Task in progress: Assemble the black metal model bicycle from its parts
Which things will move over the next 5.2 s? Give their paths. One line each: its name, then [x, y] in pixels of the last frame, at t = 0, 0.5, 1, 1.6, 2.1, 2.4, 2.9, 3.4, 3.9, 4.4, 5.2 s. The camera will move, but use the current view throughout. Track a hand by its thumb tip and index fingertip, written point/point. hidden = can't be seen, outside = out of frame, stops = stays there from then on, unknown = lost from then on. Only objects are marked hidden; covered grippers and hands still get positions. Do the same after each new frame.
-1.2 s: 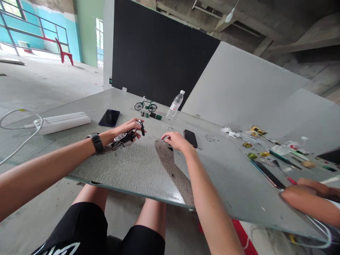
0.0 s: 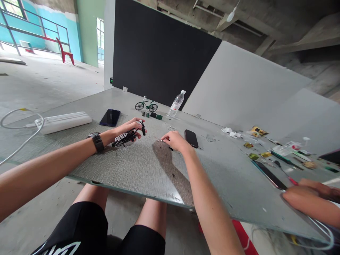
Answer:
left hand: [143, 126]/[145, 122] [144, 126]/[146, 122] [145, 126]/[146, 122] [144, 126]/[146, 121] [145, 124]/[143, 119] [145, 123]/[143, 118] [139, 115]/[143, 118] [140, 115]/[141, 117] [142, 116]/[141, 116] stops
right hand: [164, 140]/[161, 141] [164, 139]/[161, 141] [165, 138]/[161, 140] [163, 132]/[158, 134] [148, 127]/[143, 126] [146, 128]/[143, 126] [146, 129]/[142, 126] [146, 128]/[142, 125] [145, 128]/[142, 126] [145, 128]/[142, 126] [144, 127]/[142, 129]

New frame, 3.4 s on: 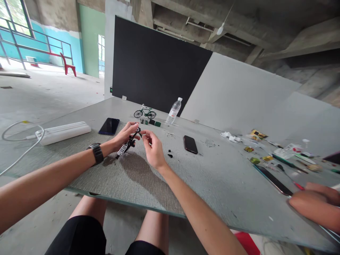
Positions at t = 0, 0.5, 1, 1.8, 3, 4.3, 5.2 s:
right hand: [143, 136]/[140, 133] [143, 135]/[140, 134] [143, 136]/[140, 134] [142, 135]/[140, 137] [142, 135]/[141, 140] [141, 135]/[138, 139] [140, 135]/[142, 140]

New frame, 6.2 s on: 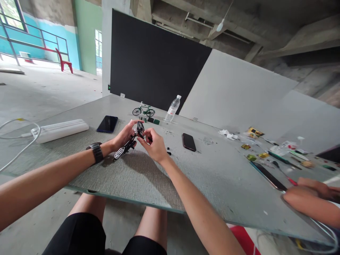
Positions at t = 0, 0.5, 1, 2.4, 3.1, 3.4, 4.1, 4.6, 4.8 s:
black model bicycle: [131, 142] [131, 142] [131, 142] [133, 139] [133, 139] [136, 139] [139, 138] [135, 129] [135, 129]
small black screwdriver: [147, 138] [147, 138] [149, 138] [169, 144] [155, 136] [156, 134] [159, 133] [156, 135] [155, 135]
left hand: [135, 120]/[144, 122] [140, 125]/[144, 124] [141, 123]/[146, 121] [139, 126]/[134, 124] [142, 126]/[139, 128] [142, 126]/[140, 125] [142, 127]/[145, 135] [143, 129]/[140, 129] [143, 131]/[139, 128]
right hand: [138, 138]/[144, 136] [138, 138]/[144, 137] [139, 140]/[146, 132] [162, 151]/[167, 148] [147, 134]/[150, 134] [148, 132]/[151, 132] [151, 129]/[154, 130] [148, 131]/[149, 130] [148, 132]/[147, 129]

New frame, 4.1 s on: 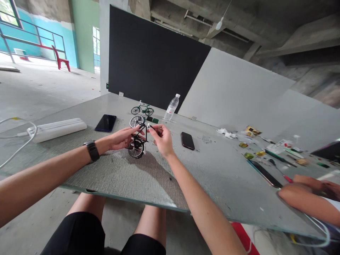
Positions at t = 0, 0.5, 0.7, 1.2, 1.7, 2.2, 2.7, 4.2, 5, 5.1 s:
black model bicycle: [138, 137] [133, 128] [133, 128] [133, 128] [133, 129] [133, 127] [134, 128] [139, 125] [143, 126] [145, 127]
small black screwdriver: [157, 132] [154, 134] [154, 134] [154, 134] [154, 134] [154, 136] [157, 134] [162, 131] [163, 127] hidden
left hand: [140, 126]/[143, 134] [141, 128]/[139, 128] [141, 130]/[138, 127] [141, 129]/[137, 127] [142, 129]/[137, 127] [142, 131]/[138, 127] [138, 121]/[139, 125] [133, 120]/[133, 118] [134, 126]/[134, 121] [135, 127]/[134, 120]
right hand: [149, 128]/[152, 129] [147, 130]/[147, 129] [146, 131]/[145, 128] [147, 131]/[146, 129] [146, 131]/[147, 131] [145, 132]/[145, 130] [147, 130]/[147, 130] [156, 126]/[155, 129] [159, 123]/[159, 123] [163, 122]/[163, 123]

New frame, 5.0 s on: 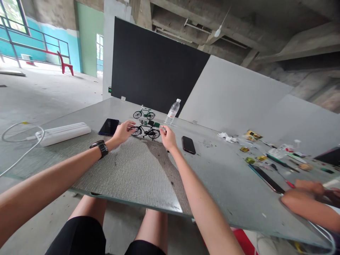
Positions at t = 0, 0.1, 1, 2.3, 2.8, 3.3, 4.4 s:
small black screwdriver: [164, 131] hidden hidden hidden hidden hidden [156, 138]
small silver bicycle part: hidden hidden [136, 130] [143, 133] [144, 136] [146, 139] [147, 134]
left hand: [137, 131]/[136, 125] [137, 131]/[136, 125] [141, 131]/[141, 132] [142, 127]/[142, 133] [146, 133]/[144, 136] [146, 142]/[145, 141] [147, 136]/[145, 137]

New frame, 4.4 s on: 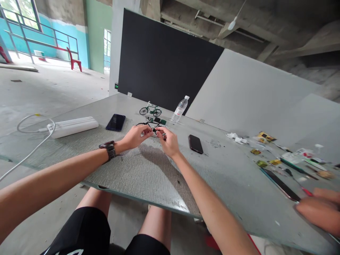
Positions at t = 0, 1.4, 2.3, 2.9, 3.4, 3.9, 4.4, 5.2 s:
left hand: [153, 133]/[152, 134] [153, 132]/[152, 136] [152, 135]/[152, 140] [152, 133]/[150, 141] [152, 137]/[155, 136] stops
right hand: [157, 132]/[155, 130] [153, 135]/[153, 132] [153, 135]/[153, 137] [154, 134]/[156, 136] [155, 132]/[157, 137] [155, 133]/[157, 137] [155, 133]/[158, 136] [154, 134]/[155, 137]

